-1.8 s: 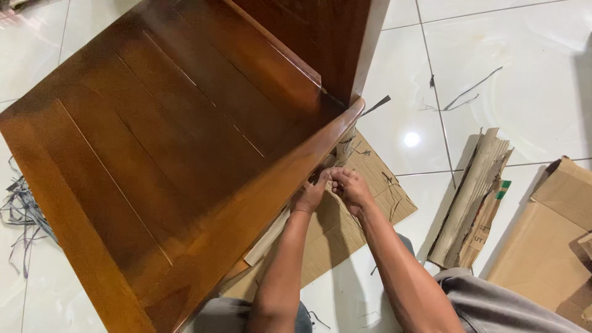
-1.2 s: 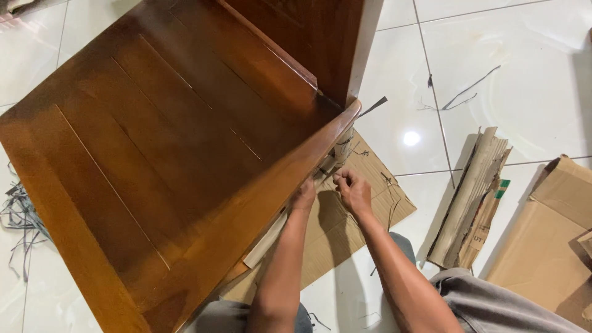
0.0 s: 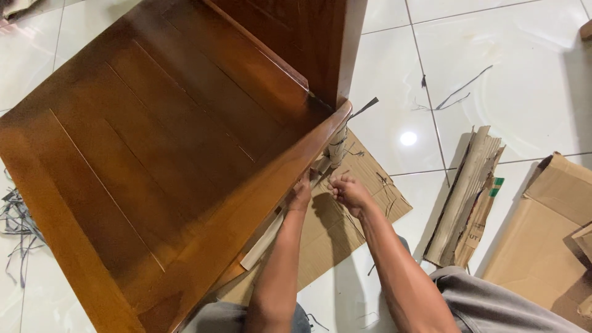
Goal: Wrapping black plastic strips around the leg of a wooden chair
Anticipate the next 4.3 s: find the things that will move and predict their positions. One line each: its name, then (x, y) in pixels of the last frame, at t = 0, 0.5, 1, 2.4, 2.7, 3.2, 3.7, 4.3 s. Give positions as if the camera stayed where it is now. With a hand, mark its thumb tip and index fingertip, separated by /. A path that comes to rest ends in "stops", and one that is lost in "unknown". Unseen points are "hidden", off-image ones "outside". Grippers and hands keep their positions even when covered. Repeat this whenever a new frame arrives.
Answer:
left hand: (297, 179)/(294, 165) (302, 185)/(297, 172) (316, 182)/(311, 171) (313, 184)/(317, 175) (320, 186)/(320, 177) (318, 181)/(317, 173) (312, 188)/(316, 175) (314, 187)/(313, 180)

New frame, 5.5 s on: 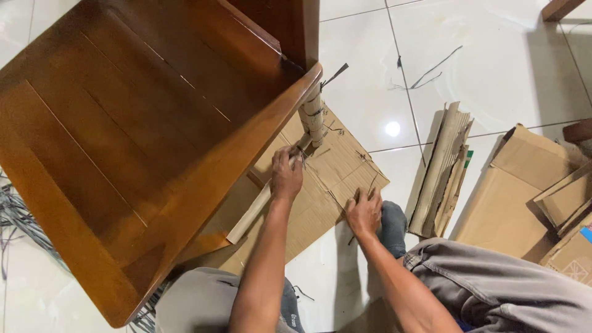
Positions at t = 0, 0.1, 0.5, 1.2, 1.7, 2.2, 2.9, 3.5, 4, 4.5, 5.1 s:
narrow black plastic strip: (371, 187) (371, 187) (367, 200) (325, 226) (308, 241) (291, 243) (287, 217) (272, 187) (271, 187) (272, 187) (266, 190)
left hand: (299, 161)/(294, 149) (301, 164)/(296, 151) (304, 170)/(297, 159) (328, 207)/(328, 205) (317, 215)/(311, 207) (301, 207)/(296, 201) (283, 191)/(282, 188) (284, 186)/(274, 176) (270, 186)/(278, 177) (264, 181)/(276, 171) (272, 187)/(268, 176)
right hand: (350, 201)/(358, 189) (353, 202)/(360, 189) (365, 202)/(363, 195) (333, 216)/(336, 208) (319, 225)/(321, 217) (310, 234)/(312, 226) (318, 208)/(321, 212) (295, 181)/(295, 182) (279, 177)/(279, 182) (275, 179)/(282, 188) (278, 183)/(280, 190)

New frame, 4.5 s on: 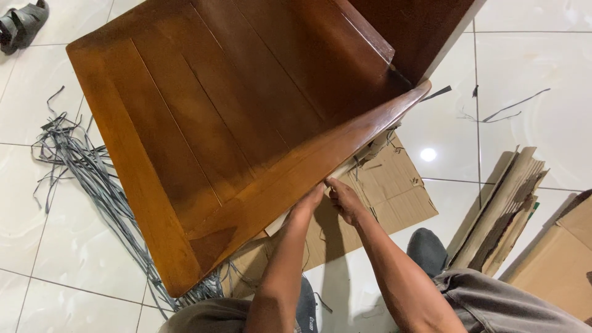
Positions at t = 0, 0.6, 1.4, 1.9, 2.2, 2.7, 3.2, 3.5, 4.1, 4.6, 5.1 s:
left hand: (301, 179)/(315, 172) (313, 186)/(311, 175) (315, 186)/(313, 180) (316, 184)/(316, 179) (314, 185)/(313, 177) (320, 193)/(319, 173) (317, 183)/(316, 170) (315, 180)/(320, 170) (329, 181)/(329, 180) (325, 184)/(327, 180) (323, 184)/(327, 179)
right hand: (326, 179)/(330, 189) (327, 183)/(327, 192) (331, 166)/(334, 174) (334, 154)/(327, 161) (358, 175)/(351, 180) (328, 189)/(326, 175) (335, 188)/(335, 191) (335, 191)/(338, 196) (331, 191)/(332, 189) (339, 183)/(337, 181) (336, 182)/(338, 179)

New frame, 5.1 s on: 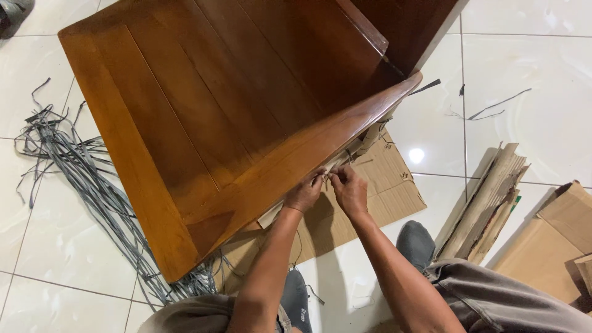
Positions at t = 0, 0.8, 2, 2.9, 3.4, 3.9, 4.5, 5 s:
left hand: (318, 179)/(322, 175) (318, 178)/(320, 170) (305, 182)/(304, 179) (311, 181)/(311, 177) (317, 179)/(313, 172) (316, 185)/(313, 176) (314, 183)/(314, 175) (310, 175)/(306, 171)
right hand: (331, 176)/(334, 173) (329, 176)/(329, 180) (333, 183)/(332, 188) (324, 175)/(324, 176) (326, 173)/(324, 175) (327, 175)/(329, 173) (327, 176)/(326, 172) (327, 178)/(325, 177)

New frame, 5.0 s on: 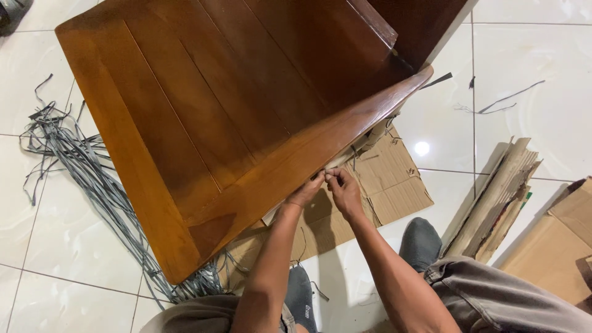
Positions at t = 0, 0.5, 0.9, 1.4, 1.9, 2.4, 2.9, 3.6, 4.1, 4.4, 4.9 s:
long black plastic strip: (511, 95) (511, 95) (511, 95) (511, 95) (511, 95) (511, 95) (511, 95) (511, 95) (511, 95) (511, 95) (496, 102)
thin frayed black plastic strand: (497, 110) (497, 110) (497, 110) (497, 110) (497, 110) (497, 110) (497, 110) (497, 110) (497, 110) (497, 110) (471, 119)
left hand: (312, 173)/(308, 169) (321, 180)/(323, 177) (319, 179)/(321, 176) (318, 181)/(317, 174) (313, 178)/(316, 169) (312, 178)/(315, 171) (315, 172)/(315, 167) (393, 214)/(396, 201) (391, 213)/(385, 185) (393, 211)/(384, 182) (395, 210)/(387, 182)
right hand: (329, 176)/(326, 176) (325, 177)/(325, 175) (324, 179)/(325, 176) (329, 186)/(330, 185) (330, 187)/(330, 189) (338, 186)/(336, 188) (370, 180)/(368, 182) (429, 177)/(429, 178) (444, 152)/(452, 147) (439, 118)/(459, 107) (433, 138)/(447, 129)

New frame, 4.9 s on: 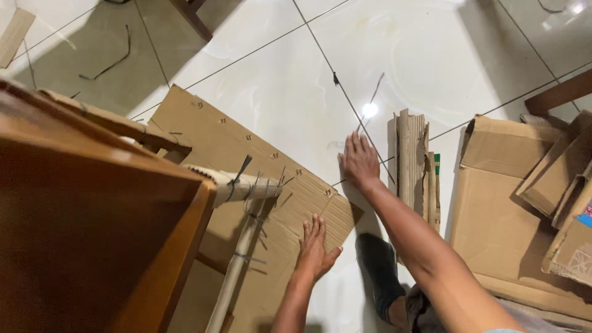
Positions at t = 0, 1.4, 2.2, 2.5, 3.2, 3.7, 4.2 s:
long black plastic strip: (371, 102) (358, 141) (326, 208) (316, 251) (272, 300) (267, 311) (234, 300)
thin frayed black plastic strand: (356, 132) (354, 176) (368, 196) stops
left hand: (340, 250)/(320, 221) (340, 247)/(322, 219) (328, 227)/(326, 222) (322, 238)/(319, 234) (286, 282)/(288, 277) (285, 302)/(287, 295) (213, 281)/(206, 271)
right hand: (340, 155)/(349, 137) (356, 175)/(364, 171) (340, 222)/(341, 222) (328, 266)/(330, 264) (275, 291)/(280, 287) (261, 287)/(265, 286) (253, 269)/(255, 271)

